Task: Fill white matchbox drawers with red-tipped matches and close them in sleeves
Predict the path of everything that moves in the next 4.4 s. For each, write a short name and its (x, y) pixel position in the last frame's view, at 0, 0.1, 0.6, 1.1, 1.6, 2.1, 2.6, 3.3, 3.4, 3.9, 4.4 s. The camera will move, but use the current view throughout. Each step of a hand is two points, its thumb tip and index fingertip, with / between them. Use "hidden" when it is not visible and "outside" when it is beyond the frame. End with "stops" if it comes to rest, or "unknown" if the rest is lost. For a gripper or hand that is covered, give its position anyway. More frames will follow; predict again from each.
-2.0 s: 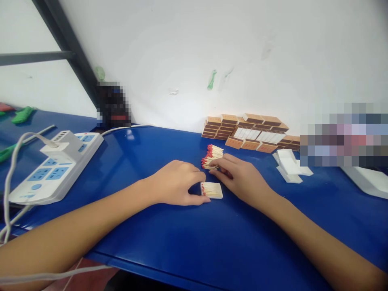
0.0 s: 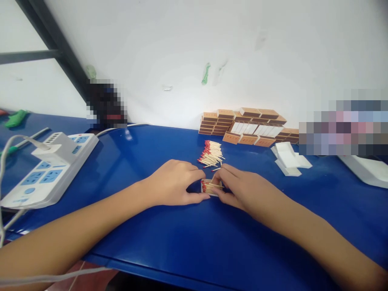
red-tipped match: (216, 169) (216, 169) (216, 169) (216, 169) (216, 169) (216, 169) (216, 169) (221, 171) (228, 169) (217, 176) (212, 185)
right hand: (216, 189)/(220, 189) (216, 190)/(219, 188) (217, 177)/(217, 182) (214, 176)/(213, 181) (218, 172)/(219, 177) (221, 182)/(221, 185) (215, 187)/(215, 189) (226, 170)/(224, 169) (228, 170)/(228, 170) (225, 174)/(228, 178) (220, 181)/(223, 185)

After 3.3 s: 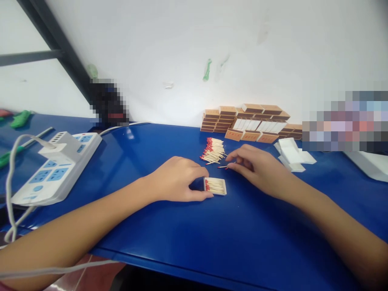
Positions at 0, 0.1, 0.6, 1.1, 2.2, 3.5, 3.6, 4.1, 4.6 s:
red-tipped match: (224, 167) (230, 164) (220, 171) (214, 180) hidden hidden hidden hidden hidden
bunch of red-tipped matches: hidden hidden hidden (210, 160) (211, 161) (212, 178) (212, 178) hidden hidden
right hand: (228, 165)/(227, 165) (230, 165)/(230, 165) (228, 169)/(230, 173) (222, 176)/(225, 180) (214, 163)/(219, 167) (223, 180)/(224, 183) (223, 181)/(224, 184) (223, 164)/(226, 168) (217, 166)/(218, 169)

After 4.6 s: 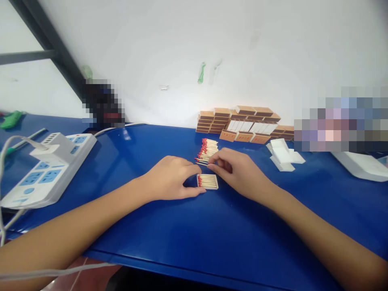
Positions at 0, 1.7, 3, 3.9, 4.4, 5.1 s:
white matchbox drawer: (207, 182) (208, 179) (206, 157) (211, 172) (211, 175) (216, 182)
brown matchbox sleeve: (285, 129) hidden (226, 152) (228, 165) (229, 169) (236, 182)
left hand: (204, 190)/(195, 181) (203, 188)/(197, 178) (204, 168)/(199, 156) (210, 186)/(209, 166) (213, 197)/(212, 160) (215, 197)/(215, 178)

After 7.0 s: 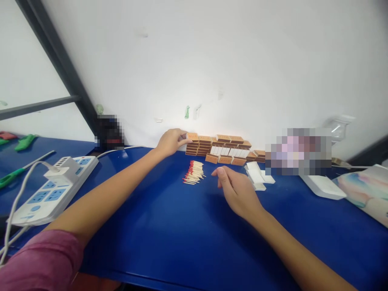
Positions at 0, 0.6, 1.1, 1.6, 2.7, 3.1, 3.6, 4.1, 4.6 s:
white matchbox drawer: (255, 172) (255, 172) (255, 172) (255, 172) (198, 210) (200, 211) (200, 212) (199, 211) (198, 205)
left hand: (191, 140)/(188, 141) (193, 141)/(190, 137) (185, 176)/(183, 171) (184, 183)/(181, 180) (197, 219)/(193, 201) (195, 217)/(190, 203) (195, 218)/(189, 205) (195, 217)/(189, 203) (194, 211)/(189, 199)
right hand: (219, 169)/(214, 181) (292, 159)/(301, 162) (295, 157)/(311, 157) (260, 160)/(267, 164) (205, 187)/(206, 188) (201, 184)/(200, 176) (193, 179)/(195, 173) (197, 179)/(200, 180) (199, 179)/(201, 183)

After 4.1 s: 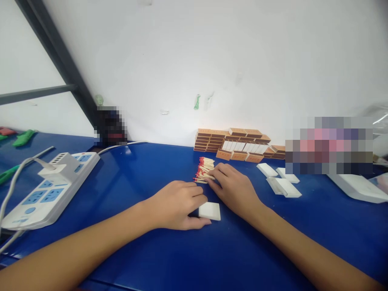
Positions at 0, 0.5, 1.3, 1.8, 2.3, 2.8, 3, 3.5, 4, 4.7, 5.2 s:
white matchbox drawer: (209, 211) (208, 205) (202, 190) (200, 190) (205, 197) (206, 199) (206, 200) (207, 201) (207, 203) stops
bunch of red-tipped matches: (203, 178) (205, 178) (213, 177) (213, 179) (212, 187) (208, 197) (208, 201) (208, 200) (207, 203) stops
left hand: (211, 222)/(202, 205) (209, 215)/(201, 201) (202, 199)/(199, 186) (201, 199)/(197, 186) (208, 213)/(202, 194) (207, 211)/(202, 197) (208, 211)/(203, 198) (208, 213)/(202, 198) (209, 214)/(204, 198) (211, 218)/(202, 203) (212, 217)/(201, 203)
right hand: (209, 177)/(212, 179) (212, 177)/(214, 181) (221, 179)/(222, 183) (225, 180)/(221, 185) (219, 189)/(219, 198) (215, 199)/(214, 202) (214, 200)/(213, 203) (215, 198)/(212, 202) (213, 202)/(212, 205) (208, 206)/(208, 208) (210, 205)/(212, 207)

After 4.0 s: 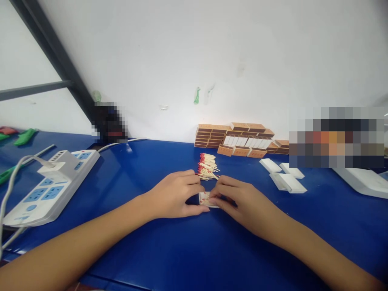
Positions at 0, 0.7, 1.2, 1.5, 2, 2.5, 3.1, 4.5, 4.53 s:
white matchbox drawer: (208, 200) (210, 202) (210, 202) (210, 201) (209, 202) (209, 200) (206, 202) (209, 191) (209, 192)
bunch of red-tipped matches: (207, 200) (209, 201) (209, 202) (210, 202) (208, 202) (208, 201) hidden (209, 192) (209, 193)
left hand: (210, 211)/(204, 195) (212, 215)/(202, 200) (212, 214)/(201, 199) (211, 214)/(202, 197) (214, 218)/(203, 198) (213, 215)/(204, 195) (214, 221)/(202, 199) (214, 203)/(205, 186) (214, 204)/(205, 187)
right hand: (213, 199)/(212, 202) (209, 203)/(209, 205) (211, 202)/(213, 204) (215, 197)/(214, 201) (214, 201)/(217, 206) (216, 198)/(217, 202) (212, 208)/(214, 213) (214, 189)/(211, 193) (214, 190)/(210, 194)

